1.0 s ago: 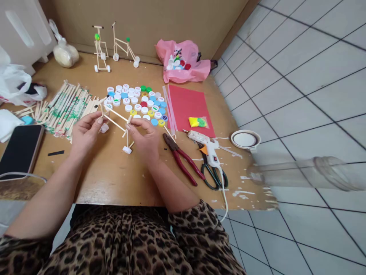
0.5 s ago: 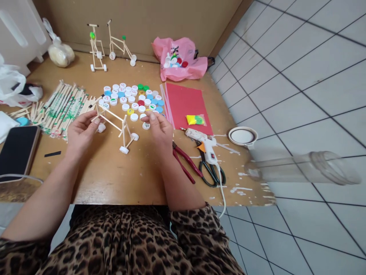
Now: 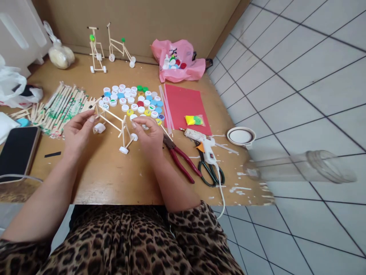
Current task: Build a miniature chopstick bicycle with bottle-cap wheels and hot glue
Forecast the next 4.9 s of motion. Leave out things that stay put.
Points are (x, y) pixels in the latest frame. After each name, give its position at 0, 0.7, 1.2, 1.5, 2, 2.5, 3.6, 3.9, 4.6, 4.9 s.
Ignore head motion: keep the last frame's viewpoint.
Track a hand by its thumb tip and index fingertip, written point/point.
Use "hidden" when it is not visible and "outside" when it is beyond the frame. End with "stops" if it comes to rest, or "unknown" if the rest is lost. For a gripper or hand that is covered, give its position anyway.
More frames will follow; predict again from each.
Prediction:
white hot glue gun: (205, 143) (205, 143) (205, 143) (205, 143) (205, 143) hidden (231, 138) (208, 139) (172, 141) (165, 140)
left hand: (98, 116)/(93, 112) (98, 117)/(95, 112) (98, 116)/(95, 113) (98, 116)/(96, 113) (96, 116)/(96, 114) (93, 114)/(92, 113) (91, 123)/(89, 118) (92, 122)/(88, 117) (95, 123)/(92, 118) (97, 123)/(94, 119)
right hand: (131, 122)/(129, 124) (120, 124)/(121, 122) (121, 122)/(122, 123) (121, 122)/(122, 124) (120, 123)/(121, 123) (194, 129)/(189, 120) (219, 150)/(222, 145) (206, 161)/(204, 142) (163, 160)/(160, 156) (159, 157)/(156, 155)

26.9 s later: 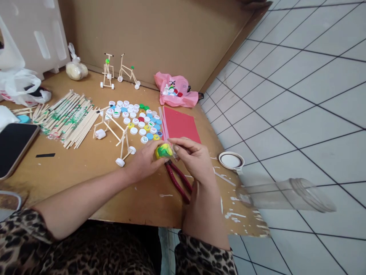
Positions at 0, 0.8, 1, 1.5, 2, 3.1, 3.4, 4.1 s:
left hand: (166, 157)/(168, 146) (161, 156)/(162, 157) (162, 156)/(162, 159) (161, 155)/(162, 157) (162, 158)/(158, 152) (162, 154)/(156, 151) (167, 152)/(156, 148) (170, 154)/(167, 158)
right hand: (171, 145)/(165, 142) (164, 158)/(160, 152) (166, 159)/(163, 155) (166, 155)/(162, 152) (165, 157)/(163, 157) (162, 152)/(162, 154) (165, 148)/(164, 149) (168, 152)/(166, 150)

